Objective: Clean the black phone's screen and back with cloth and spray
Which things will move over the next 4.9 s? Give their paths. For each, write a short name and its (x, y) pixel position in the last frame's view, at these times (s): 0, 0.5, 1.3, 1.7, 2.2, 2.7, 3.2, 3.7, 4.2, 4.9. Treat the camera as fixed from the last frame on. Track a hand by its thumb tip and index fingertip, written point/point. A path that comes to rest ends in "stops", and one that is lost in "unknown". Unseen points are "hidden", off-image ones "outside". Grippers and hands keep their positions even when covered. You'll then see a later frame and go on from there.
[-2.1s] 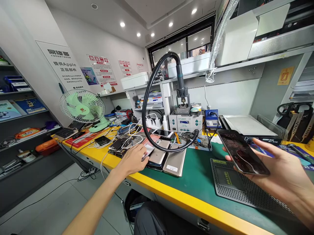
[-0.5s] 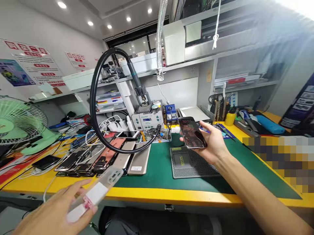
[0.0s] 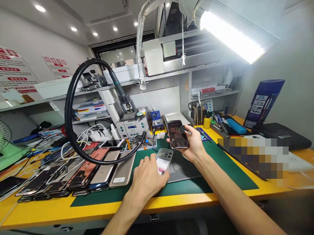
black smartphone: (178, 134) (176, 136) (178, 134) (177, 135) (177, 135) (175, 137) (168, 145) (161, 149) stops
translucent phone case: (163, 162) (163, 164) (163, 152) (161, 150) (161, 150) (160, 151) (158, 151) (161, 154) (161, 151) (162, 151)
left hand: (166, 171)/(157, 161) (160, 162)/(154, 155) (162, 150)/(160, 149) (160, 149)/(160, 146) (163, 156)/(160, 147) (161, 153)/(159, 146) (158, 150)/(160, 144) (155, 145)/(166, 143) (158, 146)/(167, 144) (156, 146)/(166, 143)
right hand: (183, 126)/(174, 128) (181, 128)/(173, 130) (183, 126)/(175, 128) (183, 126)/(174, 127) (182, 126)/(173, 127) (178, 128)/(170, 130) (167, 135)/(163, 139) (159, 138)/(162, 144) (160, 137)/(160, 140) (163, 134)/(165, 143)

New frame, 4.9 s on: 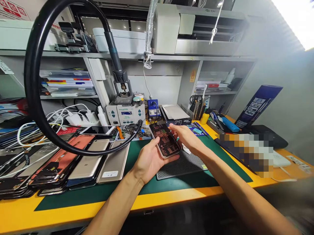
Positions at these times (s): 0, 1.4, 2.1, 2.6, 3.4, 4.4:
black smartphone: (165, 139) (165, 137) (163, 134) (163, 134) (160, 132) (158, 132)
translucent phone case: (166, 143) (167, 141) (164, 138) (164, 138) (161, 136) (159, 136)
left hand: (161, 137)/(172, 134) (162, 141)/(167, 131) (157, 139)/(162, 129) (155, 139)/(164, 133) (157, 135)/(167, 133) (153, 136)/(166, 137)
right hand: (169, 124)/(169, 135) (173, 128)/(168, 130) (177, 137)/(165, 132) (175, 138)/(165, 135) (173, 132)/(169, 143) (172, 134)/(165, 144)

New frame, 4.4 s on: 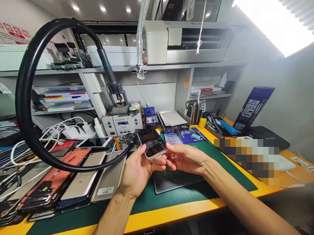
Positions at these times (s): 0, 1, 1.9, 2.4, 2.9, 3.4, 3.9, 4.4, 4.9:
black smartphone: (152, 142) (144, 184) (161, 155) (161, 157) (162, 166) (164, 172) (163, 172) (156, 163) (155, 162)
translucent phone case: (154, 146) (146, 188) (161, 157) (161, 160) (162, 168) (164, 173) (163, 173) (158, 165) (156, 165)
left hand: (148, 146)/(161, 148) (142, 194)/(146, 189) (159, 149)/(166, 151) (160, 148)/(169, 150) (160, 150)/(176, 165) (163, 156)/(177, 169) (164, 154)/(177, 165) (154, 148)/(169, 157) (154, 149)/(166, 157)
right hand: (166, 144)/(160, 155) (169, 159)/(163, 176) (175, 135)/(169, 139) (176, 137)/(170, 142) (176, 138)/(173, 148) (176, 146)/(181, 153) (174, 145)/(179, 154) (175, 140)/(175, 158) (173, 142)/(175, 158)

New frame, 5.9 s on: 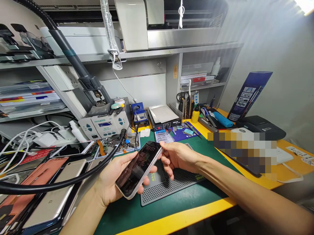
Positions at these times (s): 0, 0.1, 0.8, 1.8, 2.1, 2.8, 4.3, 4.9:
black smartphone: (139, 169) (139, 169) (139, 169) (141, 172) (141, 167) (160, 156) (151, 149) (154, 167)
translucent phone case: (141, 173) (141, 173) (141, 173) (143, 175) (142, 169) (164, 157) (151, 151) (154, 169)
left hand: (140, 153)/(153, 159) (140, 154)/(153, 159) (139, 153)/(154, 160) (143, 157)/(152, 164) (143, 156)/(156, 161) (170, 179)/(165, 155) (155, 159)/(137, 139) (146, 147)/(172, 159)
right hand: (159, 141)/(162, 158) (160, 141)/(162, 158) (159, 143)/(160, 159) (160, 145)/(169, 160) (164, 135)/(165, 145) (168, 135)/(162, 123) (170, 136)/(159, 126) (166, 139)/(159, 139)

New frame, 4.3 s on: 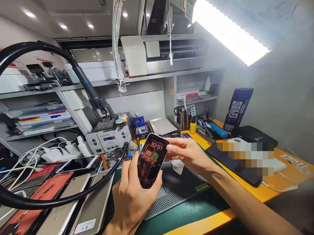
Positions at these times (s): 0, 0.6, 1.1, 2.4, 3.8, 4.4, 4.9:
black smartphone: (152, 161) (154, 178) (153, 180) (149, 183) (151, 179) (151, 181) (150, 178)
translucent phone case: (152, 163) (154, 179) (153, 182) (149, 184) (151, 181) (151, 183) (150, 180)
small white cloth: (178, 166) (178, 166) (178, 166) (175, 153) (163, 154) (170, 144) (164, 152)
left hand: (156, 170)/(139, 152) (147, 159)/(171, 170) (147, 161)/(168, 174) (138, 164)/(165, 190) (145, 161)/(166, 179) (147, 162)/(167, 181) (145, 161)/(162, 170)
right hand: (168, 148)/(158, 140) (164, 151)/(159, 151) (168, 140)/(168, 151) (176, 148)/(171, 147) (162, 156)/(160, 156) (166, 143)/(166, 145) (159, 154)/(161, 152)

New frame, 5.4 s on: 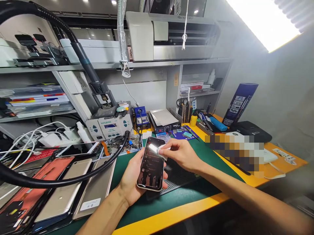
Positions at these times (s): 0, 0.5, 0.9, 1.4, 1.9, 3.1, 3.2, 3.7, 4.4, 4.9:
black smartphone: (152, 164) (154, 165) (155, 165) (154, 165) (151, 162) (150, 161) (150, 161) (149, 160) (148, 159) (146, 159)
translucent phone case: (152, 166) (154, 167) (155, 167) (153, 167) (151, 164) (151, 163) (150, 163) (149, 163) (148, 161) (146, 161)
small white cloth: (162, 151) (156, 136) (163, 139) (167, 140) (166, 140) (156, 214) (162, 193) (160, 181) (162, 182) (148, 177)
left hand: (148, 149)/(164, 158) (150, 149)/(168, 161) (149, 149)/(168, 163) (150, 149)/(167, 161) (148, 148)/(164, 156) (147, 149)/(160, 154) (146, 149)/(160, 153) (145, 149)/(157, 153) (142, 148)/(156, 150) (140, 148)/(151, 148)
right hand: (161, 149)/(162, 151) (151, 135)/(154, 137) (158, 137)/(162, 139) (164, 139)/(167, 141) (164, 138)/(163, 139) (169, 219)/(152, 215) (171, 198)/(158, 192) (170, 189)/(156, 179) (165, 184)/(161, 182) (159, 184)/(148, 176)

